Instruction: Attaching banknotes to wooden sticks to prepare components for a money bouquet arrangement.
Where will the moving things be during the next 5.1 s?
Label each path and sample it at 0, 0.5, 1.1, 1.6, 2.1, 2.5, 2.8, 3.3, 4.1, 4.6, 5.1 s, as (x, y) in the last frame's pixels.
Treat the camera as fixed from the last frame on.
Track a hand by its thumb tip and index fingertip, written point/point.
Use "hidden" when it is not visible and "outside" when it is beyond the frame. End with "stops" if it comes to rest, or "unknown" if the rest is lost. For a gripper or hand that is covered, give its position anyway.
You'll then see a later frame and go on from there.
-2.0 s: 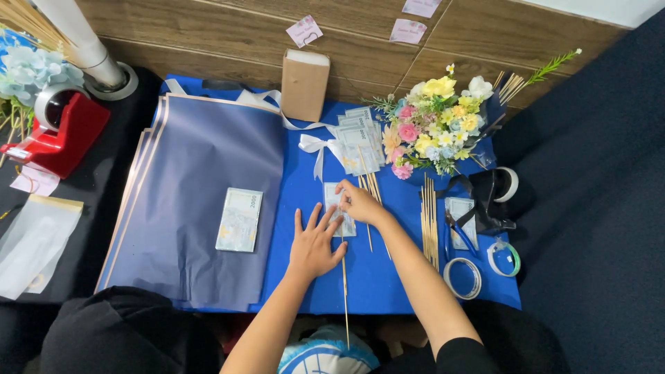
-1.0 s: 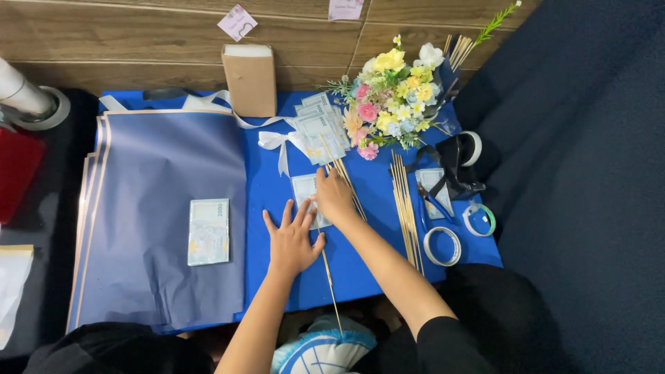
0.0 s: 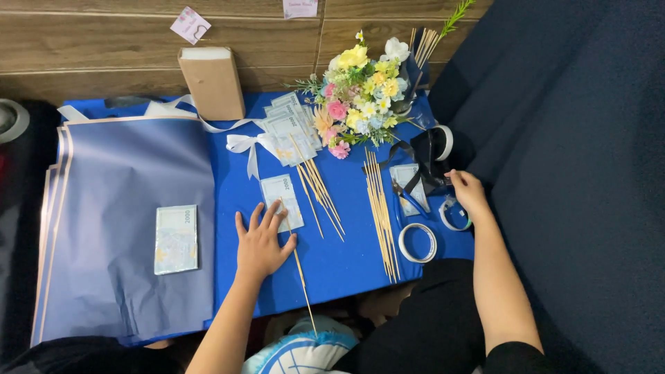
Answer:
left hand: (294, 234)/(285, 213) (294, 234)/(284, 214) (294, 235)/(284, 214) (294, 234)/(283, 213) (292, 238)/(282, 214) (293, 237)/(282, 213) (291, 237)/(281, 212) (288, 238)/(274, 211) (287, 240)/(271, 210) (275, 227)/(273, 220) (273, 226)/(268, 228)
right hand: (453, 170)/(447, 172) (451, 180)/(458, 170) (449, 187)/(451, 176) (451, 188)/(452, 177) (453, 185)/(451, 177) (452, 196)/(450, 178) (391, 200)/(390, 178) (288, 222)/(277, 206) (286, 220)/(276, 204) (283, 224)/(275, 211) (283, 227)/(277, 212)

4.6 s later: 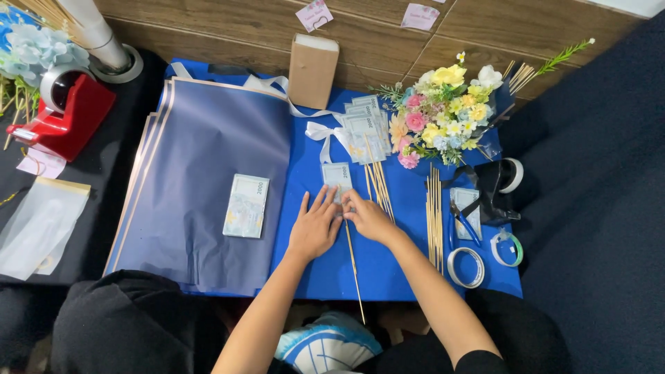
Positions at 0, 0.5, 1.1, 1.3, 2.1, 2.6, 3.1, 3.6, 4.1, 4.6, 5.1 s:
left hand: (342, 218)/(340, 211) (339, 216)/(333, 217) (336, 212)/(332, 215) (336, 212)/(332, 214) (346, 231)/(345, 207) (344, 233)/(338, 212) (344, 232)/(339, 214) (346, 232)/(341, 215) (345, 232)/(339, 214) (344, 232)/(337, 215) (336, 223)/(340, 215)
right hand: (346, 216)/(342, 203) (345, 219)/(345, 204) (337, 221)/(341, 211) (342, 214)/(344, 212) (349, 221)/(350, 206) (349, 211)/(349, 210) (346, 210)/(347, 211) (346, 210)/(347, 211) (343, 209)/(347, 210) (343, 211)/(352, 207) (345, 242)/(350, 229)

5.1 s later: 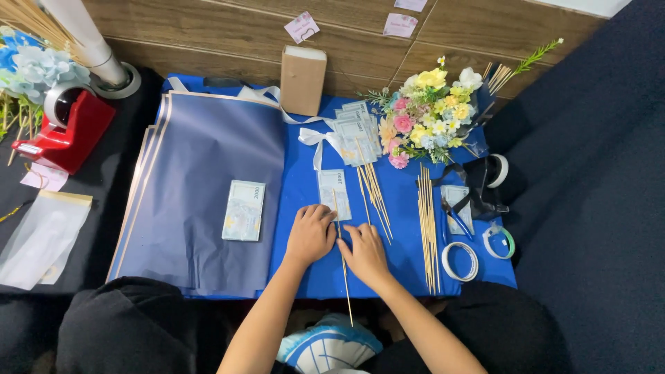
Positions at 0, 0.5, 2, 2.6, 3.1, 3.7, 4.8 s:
pale blue banknote: (335, 195) (312, 206) (351, 148) stops
thin wooden stick: (343, 257) (342, 258) (368, 190) stops
pale blue banknote: (243, 210) (243, 210) (243, 210) (241, 211) (231, 209) (241, 209) (329, 203)
left hand: (331, 224)/(334, 216) (311, 209)/(297, 189) (250, 208)/(217, 193) (239, 218)/(217, 206) (223, 217)/(216, 212) (225, 216)/(227, 209) (329, 217)/(326, 200)
right hand: (340, 241)/(344, 229) (358, 287)/(358, 283) (432, 238)/(435, 238) (433, 239)/(434, 238) (434, 240)/(432, 243) (432, 241)/(431, 245) (429, 247)/(429, 242)

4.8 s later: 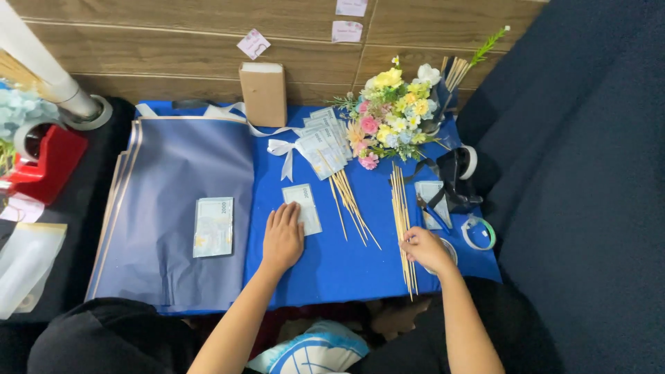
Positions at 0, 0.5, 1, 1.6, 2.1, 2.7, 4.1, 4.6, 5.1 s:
thin wooden stick: (406, 237) (335, 263) (324, 262) stops
left hand: (301, 223)/(298, 207) (311, 225)/(305, 204) (310, 224)/(307, 205) (311, 226)/(309, 208) (311, 225)/(309, 208) (321, 236)/(310, 209) stops
right hand: (402, 244)/(403, 240) (333, 269)/(328, 244) (321, 267)/(318, 243) (318, 272)/(314, 247) (317, 273)/(315, 249) (319, 273)/(327, 254) (476, 197)/(485, 185) (476, 204)/(477, 194) (472, 208)/(475, 196)

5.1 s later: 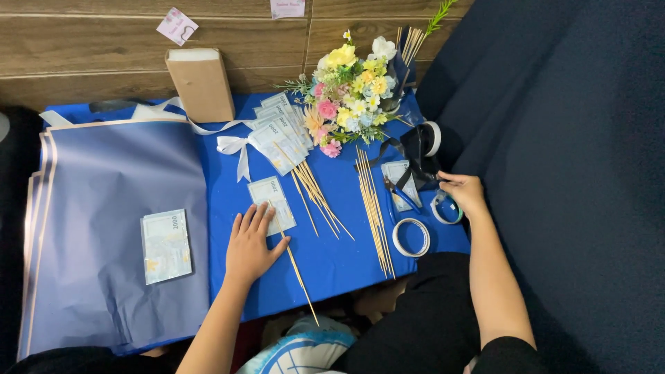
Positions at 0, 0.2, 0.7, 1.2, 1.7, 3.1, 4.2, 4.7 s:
right hand: (436, 184)/(438, 171) (438, 184)/(439, 171) (440, 191)/(439, 171) (350, 201)/(341, 187) (281, 204)/(269, 192) (281, 205)/(273, 191) (274, 209)/(270, 193) (278, 208)/(283, 194)

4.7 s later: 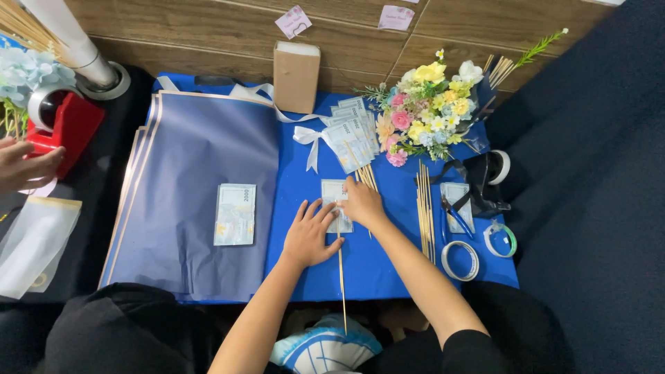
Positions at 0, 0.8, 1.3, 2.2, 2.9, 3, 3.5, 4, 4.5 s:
left hand: (343, 240)/(337, 214) (348, 238)/(340, 213) (348, 238)/(340, 214) (349, 237)/(341, 213) (347, 240)/(340, 214) (347, 239)/(339, 213) (345, 239)/(339, 213) (338, 229)/(334, 217) (331, 224)/(328, 225)
right hand: (340, 204)/(347, 192) (511, 200)/(505, 198) (510, 196)/(510, 194) (502, 212)/(504, 202) (498, 215)/(501, 204) (500, 222)/(504, 207) (473, 217)/(471, 201) (354, 226)/(346, 210) (340, 224)/(339, 208)

